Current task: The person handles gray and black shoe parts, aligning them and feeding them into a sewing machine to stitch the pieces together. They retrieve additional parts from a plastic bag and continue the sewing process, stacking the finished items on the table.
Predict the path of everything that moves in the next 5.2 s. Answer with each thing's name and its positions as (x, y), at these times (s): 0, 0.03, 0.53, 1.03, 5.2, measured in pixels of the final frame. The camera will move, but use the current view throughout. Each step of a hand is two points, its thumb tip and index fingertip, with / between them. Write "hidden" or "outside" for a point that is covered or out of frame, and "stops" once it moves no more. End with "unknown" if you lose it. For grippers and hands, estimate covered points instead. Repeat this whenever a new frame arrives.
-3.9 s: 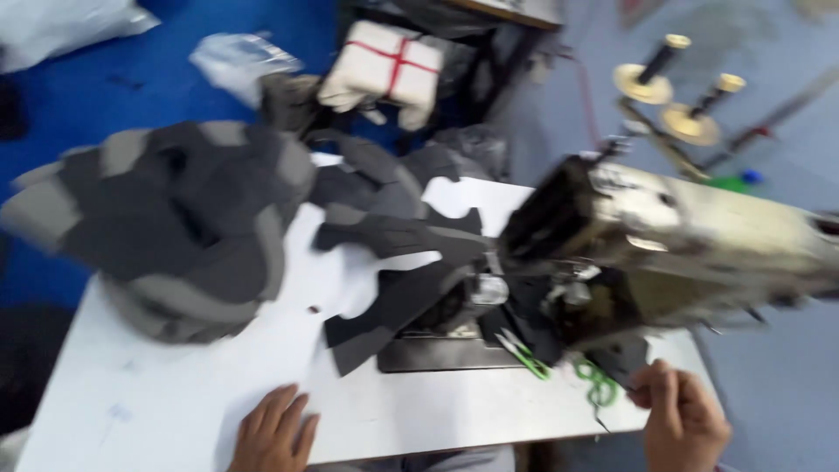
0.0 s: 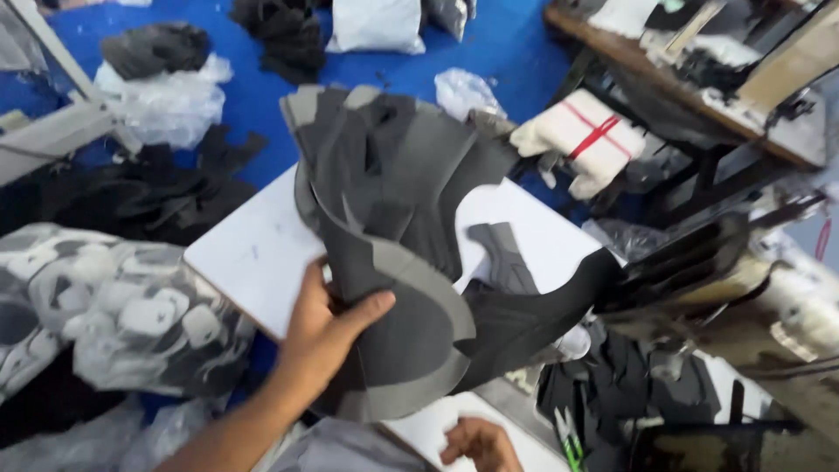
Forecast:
gray and black shoe upper: (531, 308) (531, 308) (531, 308) (531, 308) (480, 272)
gray and black shoe upper: (393, 321) (388, 330) (385, 396) (443, 335) (364, 157)
left hand: (385, 297)/(353, 254) (385, 311)/(351, 272) (331, 381)/(324, 361) (353, 424)/(349, 434) (463, 324)/(464, 312)
right hand: (463, 452)/(463, 425) (465, 442)/(459, 415) (432, 404)/(440, 405) unknown

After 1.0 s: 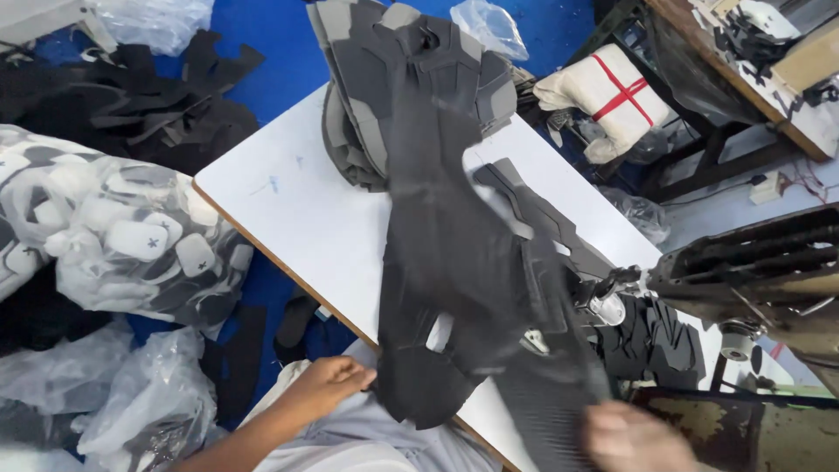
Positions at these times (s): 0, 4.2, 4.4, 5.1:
gray and black shoe upper: (544, 233) (591, 254) (587, 278) (537, 279)
gray and black shoe upper: (465, 295) (429, 99) stops
green thread snips: (578, 411) (578, 411) (584, 410) (563, 441)
left hand: (370, 373)/(362, 381) (500, 287)/(499, 275) (496, 301)/(483, 296) (473, 312)/(470, 280)

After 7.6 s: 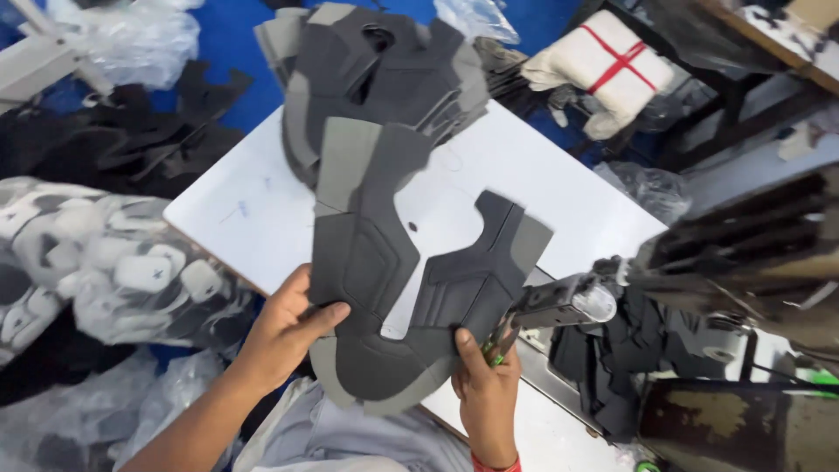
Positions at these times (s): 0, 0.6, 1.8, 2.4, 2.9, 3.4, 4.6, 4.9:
gray and black shoe upper: (400, 295) (363, 293) (352, 272) (339, 256) (354, 42) (261, 108) stops
green thread snips: (497, 349) (488, 349) (488, 335) (483, 322) (512, 104) hidden hidden hidden
left hand: (342, 308)/(344, 272) (317, 306)/(321, 263) (310, 299)/(319, 264) (312, 278)/(315, 243) (350, 64)/(327, 39) (252, 413)/(252, 403) (282, 436)/(275, 438) (237, 419)/(232, 426)
right hand: (468, 332)/(475, 334) (454, 328)/(464, 325) (450, 319)/(466, 324) (445, 301)/(460, 294) (475, 108)/(486, 108) (482, 347)/(495, 321) (277, 224)/(251, 182) unknown

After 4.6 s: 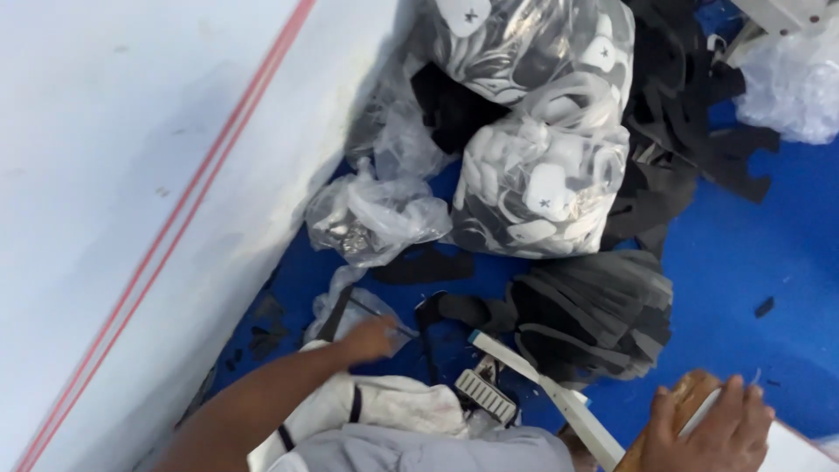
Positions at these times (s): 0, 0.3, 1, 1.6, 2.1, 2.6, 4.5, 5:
translucent plastic bag: (376, 216) (376, 216) (363, 250) (514, 419) outside outside outside outside
left hand: (390, 341)/(384, 326) (388, 265)/(377, 252) (355, 245)/(356, 253) (503, 382)/(507, 346) unknown

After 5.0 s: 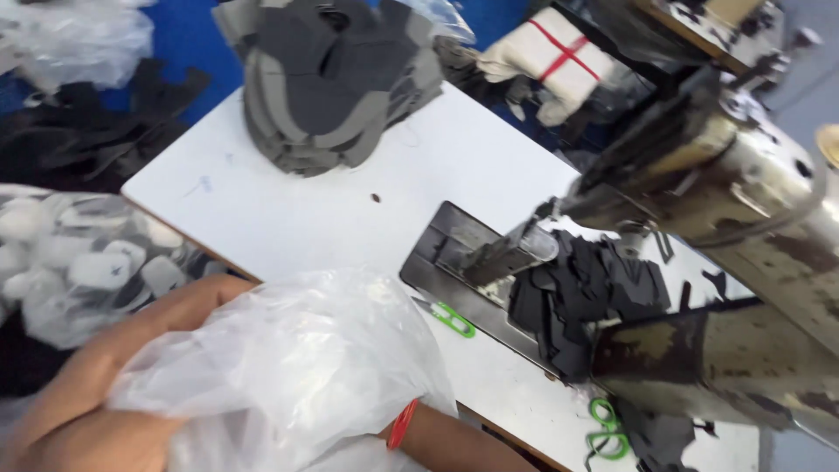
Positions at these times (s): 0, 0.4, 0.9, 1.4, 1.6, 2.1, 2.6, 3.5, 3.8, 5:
translucent plastic bag: (302, 374) (324, 366) (389, 323) (380, 347) (369, 346) (376, 346) (376, 343) (375, 345) (376, 345) (382, 341)
bunch of black cut shoe pieces: hidden hidden (439, 356) (555, 337) (597, 335) (578, 314) stops
left hand: (207, 381)/(241, 304) (262, 378)/(299, 308) (340, 229)/(351, 194) (347, 237)/(348, 239) (332, 245)/(331, 251) stops
right hand: (328, 387)/(323, 355) (238, 405)/(250, 333) (431, 382)/(421, 331) (561, 354)/(558, 346) (593, 353)/(588, 343) (576, 329)/(585, 325) (574, 364)/(601, 358) (573, 366)/(594, 358) (572, 365)/(593, 358) (574, 331)/(586, 320)

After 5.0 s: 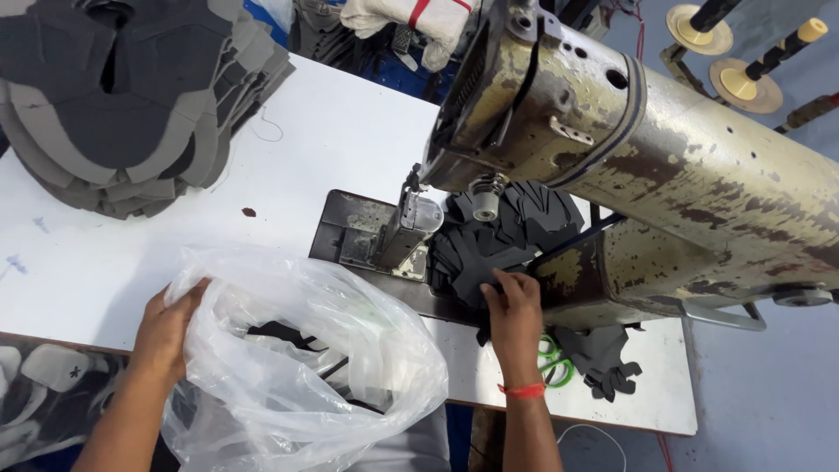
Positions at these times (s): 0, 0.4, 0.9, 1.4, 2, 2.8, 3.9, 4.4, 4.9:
gray and black shoe upper: (111, 89) (111, 89) (111, 89) (111, 89) (111, 89) (111, 89) (111, 89) (176, 84) outside
translucent plastic bag: (304, 357) (305, 359) (303, 361) (305, 363) (311, 361) (146, 439) (115, 394) hidden hidden
angled black shoe piece: hidden hidden (500, 284) (505, 311) (484, 329) (554, 299) hidden hidden (421, 355)
left hand: (205, 283)/(210, 281) (203, 285)/(211, 282) (203, 285)/(211, 283) (207, 285)/(214, 286) (211, 286)/(219, 283) outside (149, 52)/(147, 52) (241, 96)/(197, 50) (119, 26)/outside
right hand: (489, 288)/(498, 273) (482, 297)/(495, 278) (503, 306)/(522, 295) (507, 337)/(532, 322) (486, 352)/(508, 334) (539, 330)/(566, 328) unknown

